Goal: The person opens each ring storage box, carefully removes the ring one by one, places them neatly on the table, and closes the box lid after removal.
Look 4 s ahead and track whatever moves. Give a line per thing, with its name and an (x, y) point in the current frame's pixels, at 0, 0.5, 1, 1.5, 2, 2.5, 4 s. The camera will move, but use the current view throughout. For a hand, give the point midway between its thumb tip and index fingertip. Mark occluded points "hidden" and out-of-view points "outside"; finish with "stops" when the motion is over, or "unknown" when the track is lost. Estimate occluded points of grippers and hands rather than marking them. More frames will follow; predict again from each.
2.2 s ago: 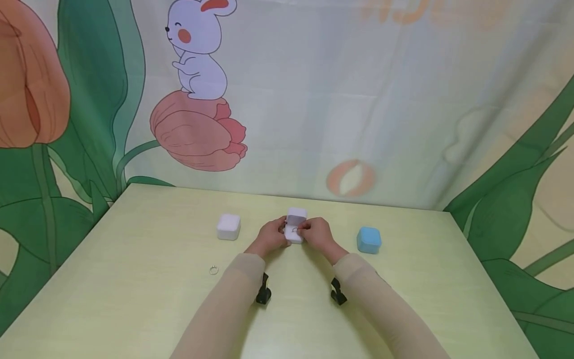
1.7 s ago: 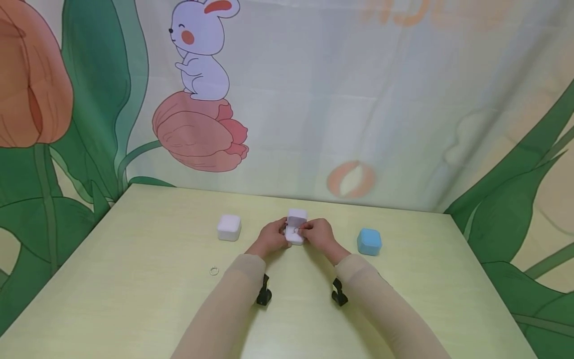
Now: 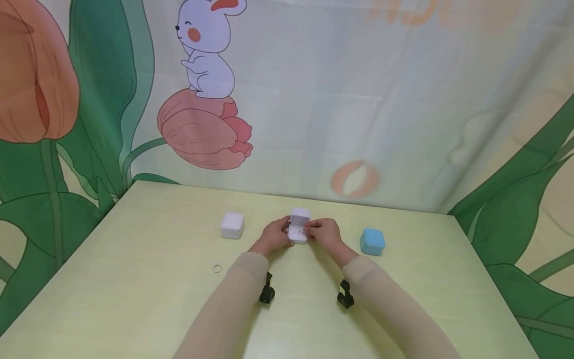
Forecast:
silver ring: (300, 230) (299, 231) (300, 234) (300, 239) (298, 247) (298, 252) (295, 268)
right hand: (297, 223) (296, 225) (297, 226) (297, 232) (295, 239) (294, 243) (290, 256)

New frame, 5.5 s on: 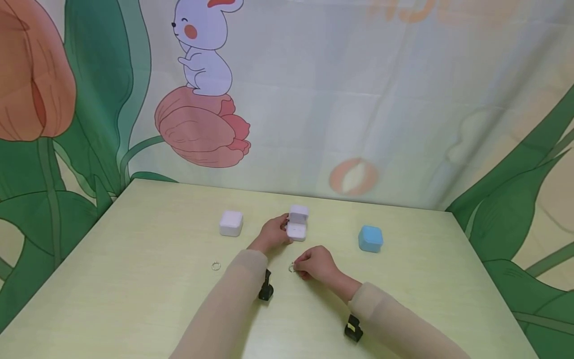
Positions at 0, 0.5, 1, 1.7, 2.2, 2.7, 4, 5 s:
right hand: (287, 257) (288, 257) (287, 257) (287, 256) (288, 249) (290, 237) (300, 208) (301, 202)

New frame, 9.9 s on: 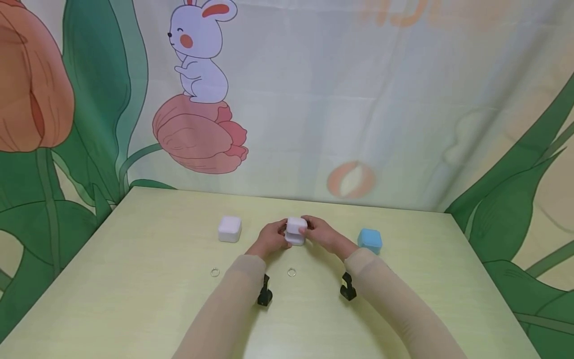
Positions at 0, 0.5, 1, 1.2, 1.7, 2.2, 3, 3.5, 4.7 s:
left hand: (283, 225) (283, 226) (284, 226) (283, 226) (283, 226) (283, 226) (282, 227) (281, 226) (272, 221)
right hand: (292, 219) (291, 221) (292, 222) (292, 223) (292, 224) (291, 225) (292, 223) (297, 224) (308, 228)

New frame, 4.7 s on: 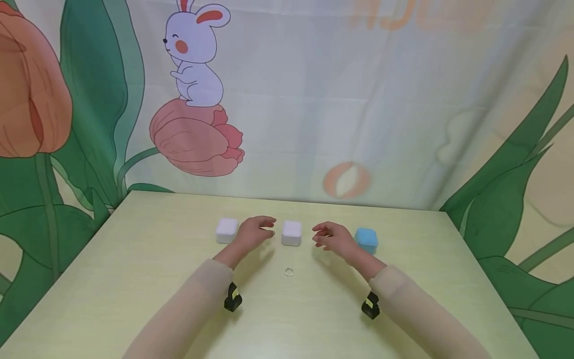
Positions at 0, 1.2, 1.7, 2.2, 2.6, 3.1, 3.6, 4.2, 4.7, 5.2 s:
left hand: (269, 221) (285, 229) (305, 236) (323, 237) (335, 235) (343, 234) stops
right hand: (305, 228) (324, 229) (336, 227) (351, 221) (360, 221) (361, 226) (359, 229) (356, 230) stops

